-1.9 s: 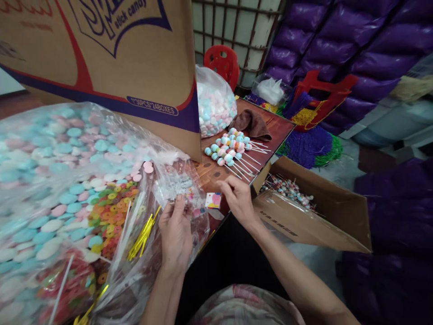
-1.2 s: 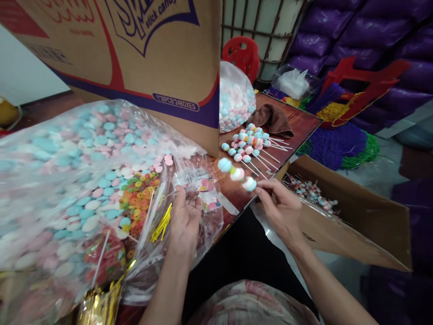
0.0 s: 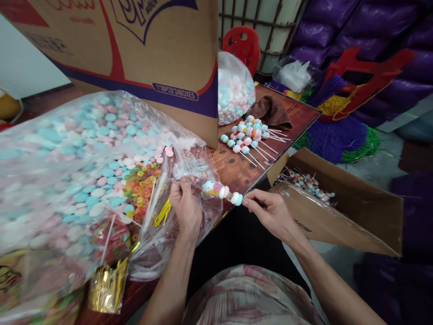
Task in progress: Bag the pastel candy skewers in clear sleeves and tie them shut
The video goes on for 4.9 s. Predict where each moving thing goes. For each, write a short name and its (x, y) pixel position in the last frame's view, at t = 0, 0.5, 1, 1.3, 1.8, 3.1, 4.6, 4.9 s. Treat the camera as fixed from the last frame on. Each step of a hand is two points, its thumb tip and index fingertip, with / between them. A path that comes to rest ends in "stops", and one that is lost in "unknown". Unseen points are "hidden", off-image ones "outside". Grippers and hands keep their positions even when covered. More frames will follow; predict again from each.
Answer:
pastel candy skewer: (223, 192) (221, 191) (216, 193) (215, 196) (215, 193) (216, 190) (201, 195) (202, 189)
left hand: (187, 175)/(190, 187) (188, 178)/(193, 184) (193, 176)/(206, 178) (193, 177)/(207, 178) (203, 176)/(208, 180) (224, 181)/(226, 187) (206, 173)/(204, 181) (220, 183)/(222, 185)
right hand: (244, 199)/(244, 207) (242, 198)/(245, 207) (234, 203)/(237, 212) (230, 209)/(234, 216) (231, 205)/(229, 205) (232, 203)/(225, 196) (223, 215)/(218, 218) (221, 207)/(220, 215)

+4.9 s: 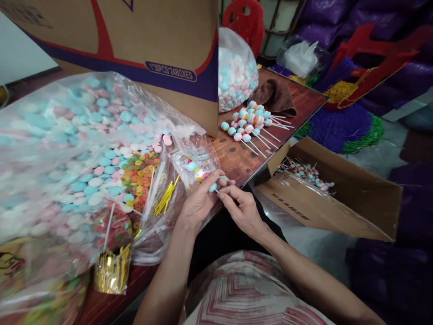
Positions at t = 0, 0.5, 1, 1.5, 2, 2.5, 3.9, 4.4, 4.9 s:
pastel candy skewer: (202, 177) (202, 182) (203, 180) (207, 172) (210, 169) (201, 176) (197, 176) (200, 169) (207, 161)
clear printed sleeve: (192, 168) (194, 174) (195, 171) (200, 164) (205, 163) (197, 172) (193, 173) (196, 165) (205, 158)
left hand: (220, 171)/(222, 173) (187, 159)/(195, 166) (198, 160)/(205, 169) (208, 169)/(212, 176) (212, 178)/(212, 177) (192, 154)/(203, 163) (193, 159)/(198, 167) (205, 164)/(211, 169) (212, 175)/(213, 177)
right hand: (221, 195)/(220, 203) (223, 198)/(223, 206) (222, 193)/(222, 202) (224, 192)/(218, 194) (224, 191)/(222, 194) (221, 194)/(217, 198) (219, 188)/(212, 194) (214, 190)/(207, 183) (221, 186)/(215, 182)

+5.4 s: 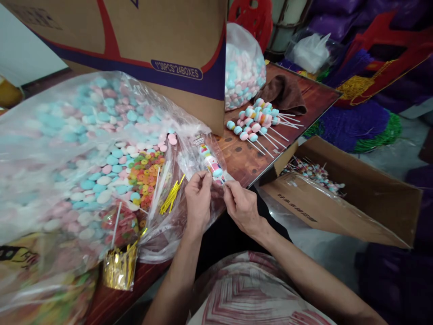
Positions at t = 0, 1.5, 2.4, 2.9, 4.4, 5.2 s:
pastel candy skewer: (212, 162) (195, 161) (142, 184) (154, 178) (196, 171) (197, 165)
clear printed sleeve: (210, 159) (194, 159) (142, 182) (153, 176) (196, 168) (197, 163)
gold twist tie: hidden hidden (174, 191) (175, 185) (194, 194) (203, 189)
left hand: (213, 172)/(213, 177) (215, 175)/(222, 178) (153, 199)/(153, 208) (160, 194)/(159, 199) (196, 189)/(191, 197) (200, 184)/(198, 188)
right hand: (225, 188)/(222, 188) (216, 192)/(219, 203) (182, 181)/(181, 185) (185, 187)/(187, 192) (196, 191)/(204, 195) (210, 188)/(200, 188)

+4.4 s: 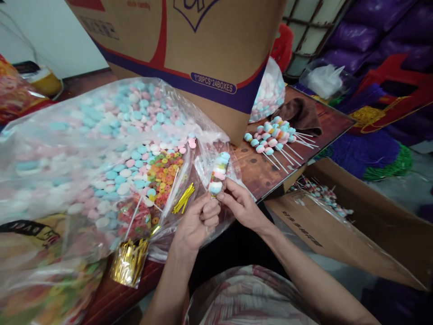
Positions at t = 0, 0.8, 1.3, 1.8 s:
pastel candy skewer: (219, 174) (220, 169) (225, 165) (265, 172)
clear printed sleeve: (219, 172) (220, 167) (225, 162) (265, 170)
gold twist tie: (214, 196) (223, 193) (224, 183) (262, 190)
left hand: (215, 192)/(210, 199) (221, 188)/(217, 191) (224, 180)/(224, 183) unknown
right hand: (218, 193)/(224, 198) (229, 193)/(219, 192) (231, 188)/(225, 192) (273, 191)/(265, 195)

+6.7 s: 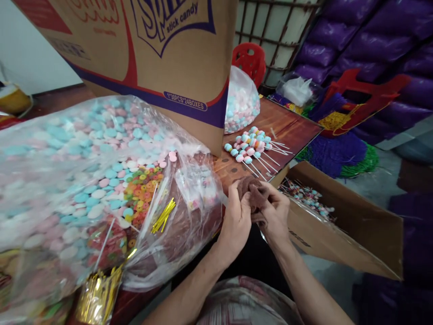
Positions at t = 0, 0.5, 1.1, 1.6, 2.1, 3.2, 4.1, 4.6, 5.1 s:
brown cloth: (254, 196) (296, 138) (282, 127) stops
clear printed sleeve: hidden (208, 180) (208, 188) (209, 188) (207, 186) (236, 189) (228, 193) (225, 191) (226, 180)
left hand: (248, 190)/(250, 182) (219, 201)/(221, 192) (207, 188)/(205, 187) (204, 185)/(203, 188) (197, 183)/(200, 184) (238, 189)/(235, 186) unknown
right hand: (252, 188)/(249, 186) (318, 126)/(304, 138) (281, 147)/(278, 143) (226, 197)/(220, 195) (217, 186)/(215, 190) (245, 195)/(243, 186) (242, 191)/(245, 206) (243, 188)/(245, 207) (247, 178)/(253, 195)

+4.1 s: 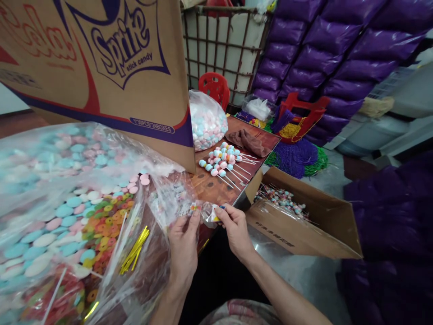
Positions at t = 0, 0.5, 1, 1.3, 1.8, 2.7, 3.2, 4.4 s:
clear printed sleeve: (202, 211) (200, 211) (199, 199) (194, 199) (180, 195) (181, 205) stops
pastel candy skewer: hidden hidden hidden (226, 156) (223, 168) (215, 207) (213, 209) (205, 213)
right hand: (216, 207)/(222, 222) (217, 204)/(222, 222) (220, 193)/(228, 209) (239, 162)/(235, 162) (240, 177)/(237, 178) (243, 208)/(237, 211) (242, 210)/(235, 214) (231, 221)/(227, 225)

